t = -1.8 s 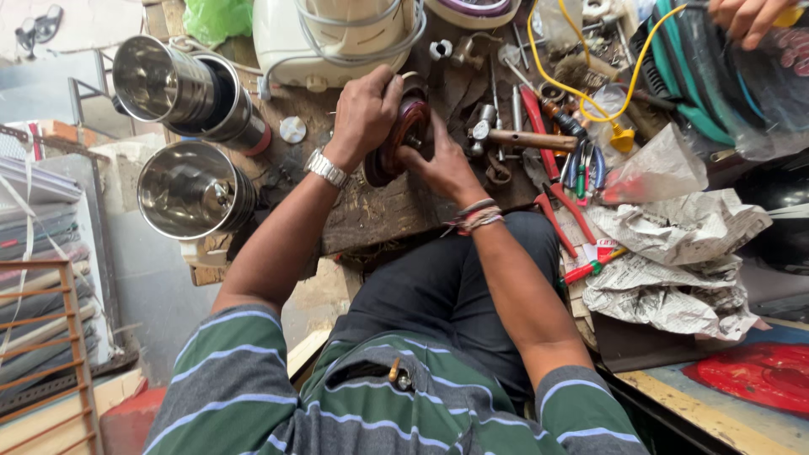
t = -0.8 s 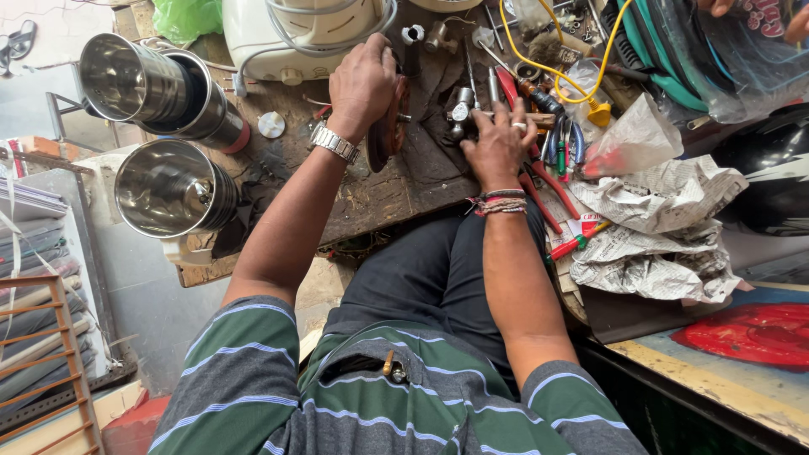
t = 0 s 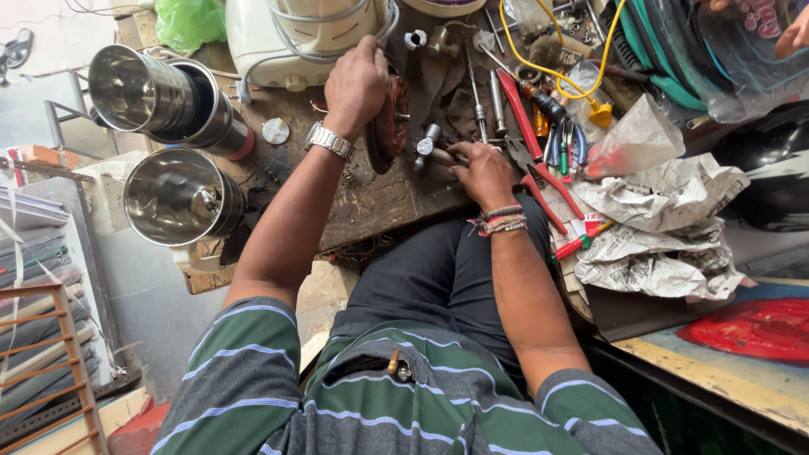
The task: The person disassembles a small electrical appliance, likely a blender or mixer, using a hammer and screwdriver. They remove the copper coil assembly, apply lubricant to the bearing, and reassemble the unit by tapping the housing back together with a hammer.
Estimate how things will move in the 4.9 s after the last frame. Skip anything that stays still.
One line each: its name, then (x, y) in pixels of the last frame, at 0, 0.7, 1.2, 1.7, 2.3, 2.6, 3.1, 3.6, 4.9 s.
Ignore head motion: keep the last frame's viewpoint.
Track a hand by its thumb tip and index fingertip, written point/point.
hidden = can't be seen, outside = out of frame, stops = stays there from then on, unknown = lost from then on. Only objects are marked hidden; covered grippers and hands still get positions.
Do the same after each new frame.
ball-peen hammer with wooden handle: (445, 155) (473, 121) stops
left hand: (378, 49)/(374, 52) (383, 45)/(384, 40) (392, 45)/(395, 37) (392, 46)/(394, 40) (388, 46)/(391, 43) (388, 45)/(391, 41) (384, 46)/(387, 42) (396, 45)/(394, 44) (382, 46)/(399, 36)
right hand: (450, 170)/(452, 149) (469, 126)/(471, 119) (459, 128)/(461, 121) stops

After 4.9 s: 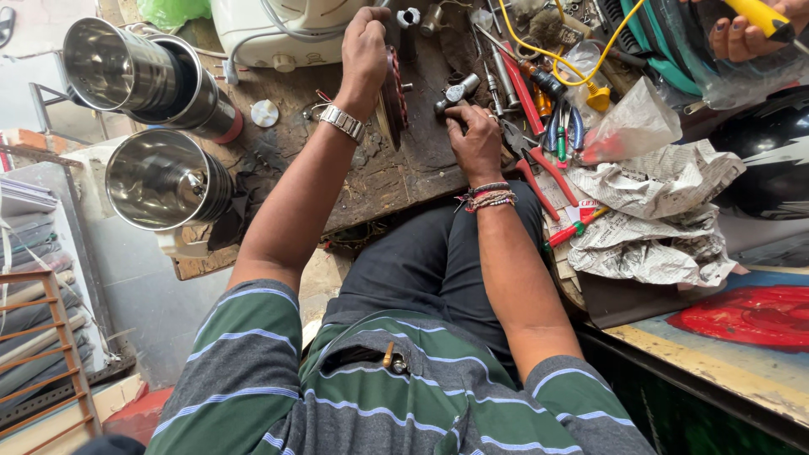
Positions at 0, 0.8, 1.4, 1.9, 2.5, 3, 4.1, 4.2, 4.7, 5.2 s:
copper coil stator on round cover: (392, 99) (389, 97) (388, 99) (387, 100) (398, 97) (400, 76) (387, 65) (390, 67) (412, 99) (408, 98)
ball-peen hammer with wooden handle: (463, 109) (462, 109) (464, 109) (480, 119) stops
small piece of brown sandpaper: hidden hidden hidden hidden hidden hidden outside outside (456, 91) (457, 89)
left hand: (372, 28)/(389, 17) (364, 28)/(382, 24) (362, 21)/(377, 24) (391, 15)/(372, 33) (406, 48)/(390, 61) (405, 34)/(389, 47) (379, 53)/(373, 30) (380, 67)/(381, 17) (409, 106)/(415, 77) (406, 98)/(410, 71)
right hand: (448, 119)/(450, 112) (449, 119)/(449, 112) (449, 120)/(450, 113) (409, 124)/(424, 96) (430, 113)/(436, 94) (469, 11)/outside outside outside (456, 108)/(464, 77) (449, 94)/(453, 79)

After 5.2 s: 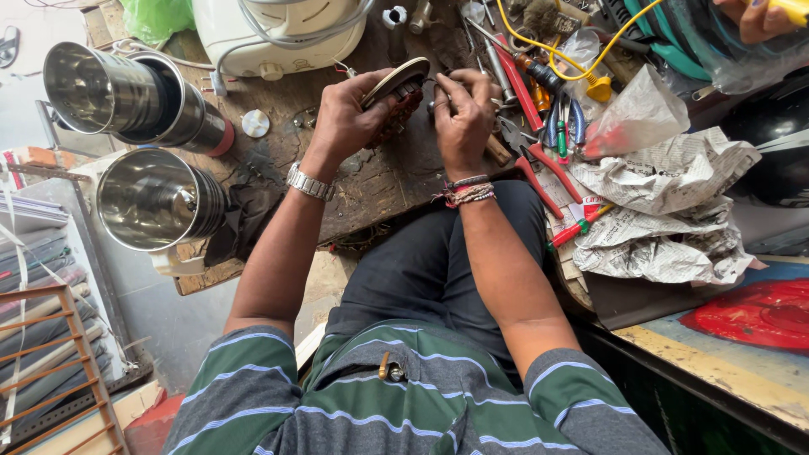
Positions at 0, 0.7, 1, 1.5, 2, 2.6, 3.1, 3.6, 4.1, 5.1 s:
small piece of brown sandpaper: (445, 86) (453, 87) (444, 86) (417, 93) (412, 92) (422, 89) (422, 87) (403, 90) stops
left hand: (392, 99)/(394, 70) (393, 99)/(394, 70) (392, 99)/(393, 70) (391, 98)/(394, 68) (391, 100)/(392, 65) (382, 108)/(385, 79) (384, 105)/(384, 74) (382, 101)/(383, 72) (380, 97)/(381, 66) (377, 108)/(376, 79)
right hand: (437, 91)/(440, 76) (449, 91)/(451, 81) (444, 91)/(446, 82) (426, 112)/(410, 90) (430, 118)/(409, 94) (439, 105)/(420, 80) (436, 99)/(422, 78) (417, 107)/(400, 89) (416, 104)/(396, 92) (421, 112)/(400, 98)

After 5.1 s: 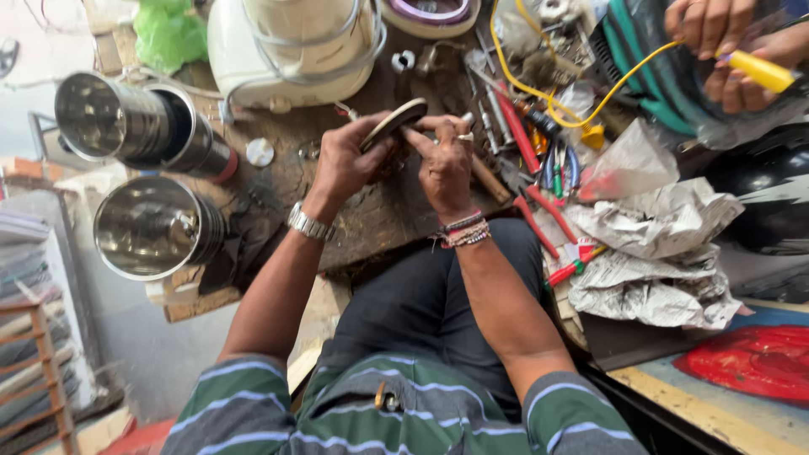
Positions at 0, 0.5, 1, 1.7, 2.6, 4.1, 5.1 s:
right hand: (428, 148)/(410, 135) (424, 142)/(410, 134) (440, 143)/(419, 116) (437, 133)/(420, 120) (436, 135)/(418, 118) (428, 135)/(416, 125) (430, 148)/(405, 130)

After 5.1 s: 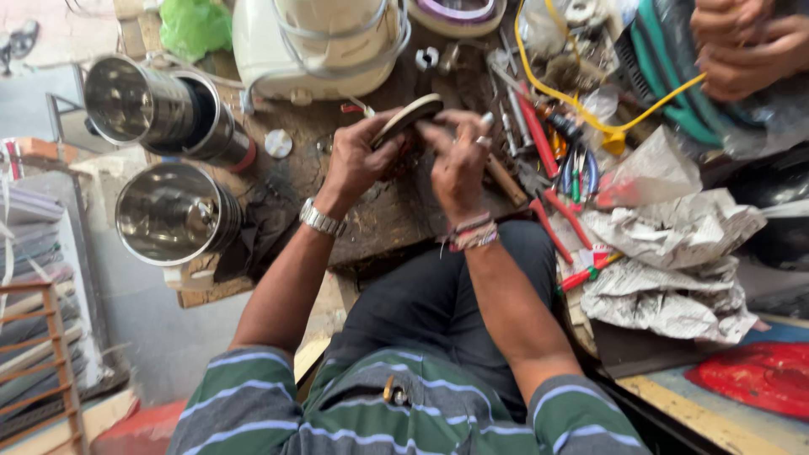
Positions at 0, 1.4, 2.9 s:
copper coil stator on round cover: (404, 130) (406, 134) (368, 138)
small piece of brown sandpaper: (426, 124) (511, 103) (511, 103)
left hand: (398, 139)/(403, 111) (399, 133)/(398, 110) (324, 103)/(338, 118)
right hand: (447, 149)/(424, 130) (447, 147)/(436, 119) (477, 143)/(482, 134)

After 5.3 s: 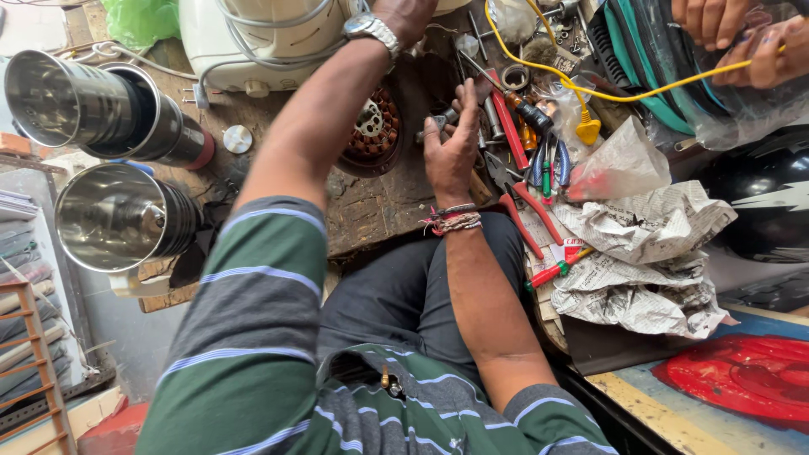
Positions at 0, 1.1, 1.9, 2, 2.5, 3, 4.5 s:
copper coil stator on round cover: (372, 126) (336, 132) (242, 188) (241, 182) (240, 174) (247, 170) (247, 170)
round motor housing with purple rotor ring: hidden (463, 153) (451, 153) (450, 154) (422, 149) (417, 155) (366, 129)
left hand: (419, 7)/(420, 5) (301, 133)/(311, 135) (194, 190)/(208, 183) (194, 186)/(207, 178) (213, 175)/(170, 161) (310, 193)/(278, 163) (373, 84)/(367, 63)
right hand: (429, 121)/(472, 83) (484, 133)/(456, 110) (478, 124)/(445, 106) (478, 124)/(443, 106) (467, 129)/(430, 114) (466, 132)/(428, 117) (377, 147)/(392, 112)

